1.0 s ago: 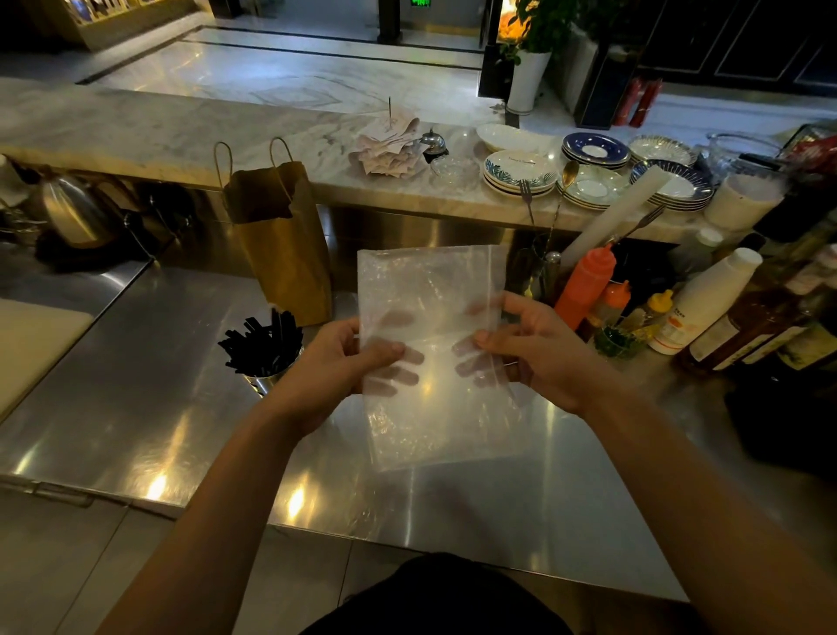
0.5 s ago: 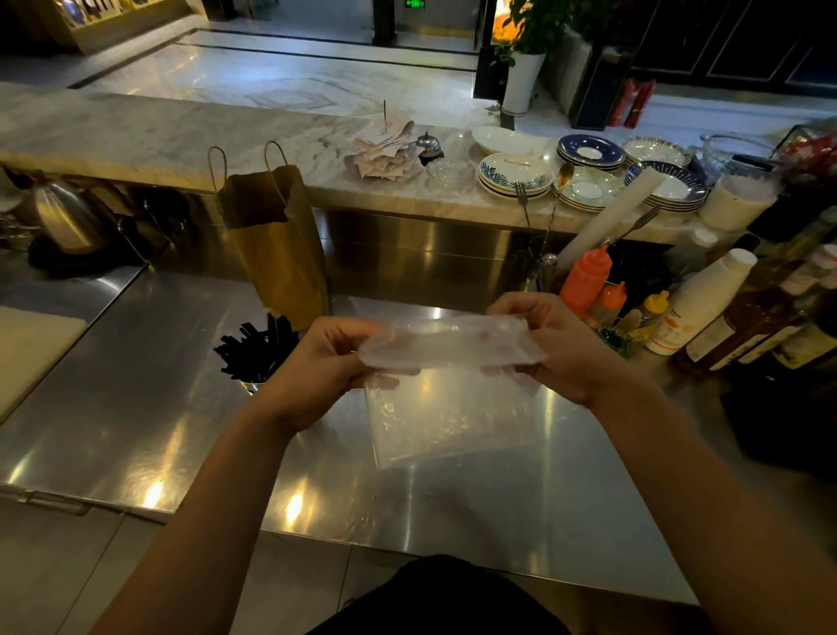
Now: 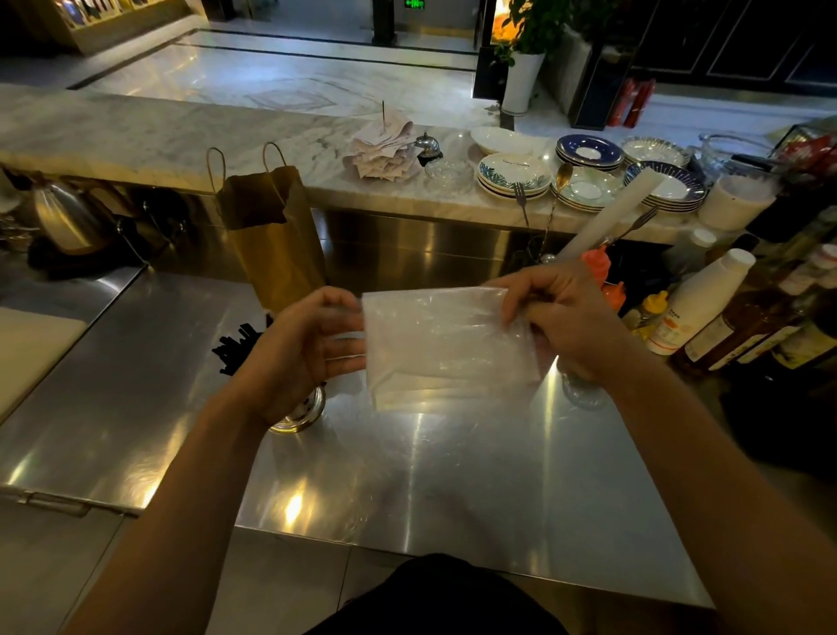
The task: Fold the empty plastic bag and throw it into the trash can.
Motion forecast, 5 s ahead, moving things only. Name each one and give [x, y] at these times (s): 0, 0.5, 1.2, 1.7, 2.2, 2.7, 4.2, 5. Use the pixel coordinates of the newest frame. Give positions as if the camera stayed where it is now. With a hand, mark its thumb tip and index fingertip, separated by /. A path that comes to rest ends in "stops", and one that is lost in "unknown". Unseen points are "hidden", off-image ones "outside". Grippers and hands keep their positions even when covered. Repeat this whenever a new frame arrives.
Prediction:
clear plastic bag: [449, 347] [427, 334] [448, 332] [453, 328] [453, 309] [448, 311] [49, 521] outside
left hand: [352, 306]/[367, 315] [412, 327]/[383, 298] [431, 295]/[404, 288] [417, 287]/[429, 292] [432, 277]/[441, 288] [451, 293]/[453, 308] outside/[16, 521] outside
right hand: [516, 317]/[505, 326] [486, 275]/[464, 264] [482, 280]/[483, 283] [483, 278]/[480, 281] [479, 262]/[472, 267] [466, 285]/[458, 294] [55, 411]/[61, 424] outside

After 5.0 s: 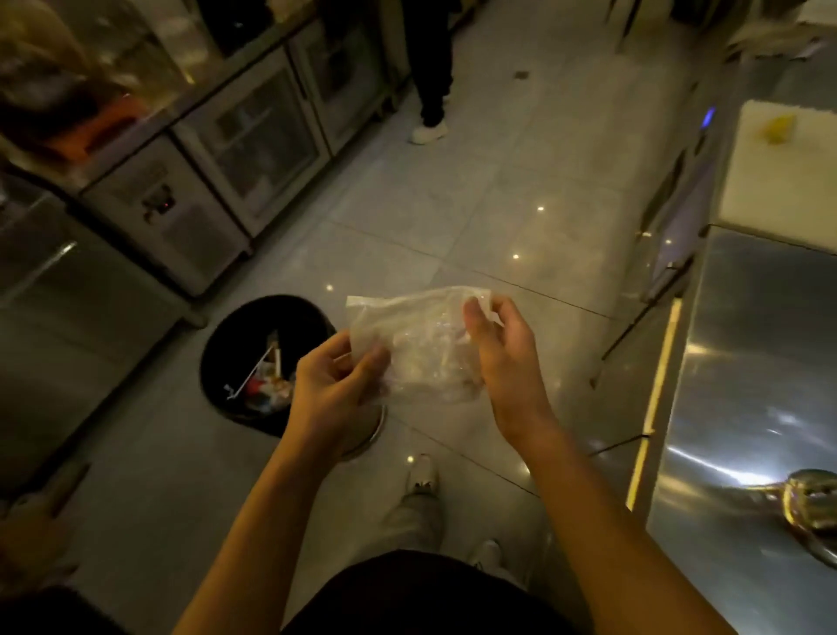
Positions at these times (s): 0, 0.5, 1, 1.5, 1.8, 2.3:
clear plastic bag: [418, 343] [234, 404] [190, 441] [233, 397] [260, 372] [277, 367]
left hand: [382, 351]/[389, 338] [197, 425]/[204, 404] [166, 481]/[164, 464] [205, 424]/[195, 413] [232, 389]/[224, 382] [264, 384]/[264, 384]
right hand: [463, 304]/[460, 307] [275, 400]/[276, 367] [225, 434]/[217, 401] [269, 391]/[268, 374] [290, 367]/[291, 357] [293, 356]/[302, 349]

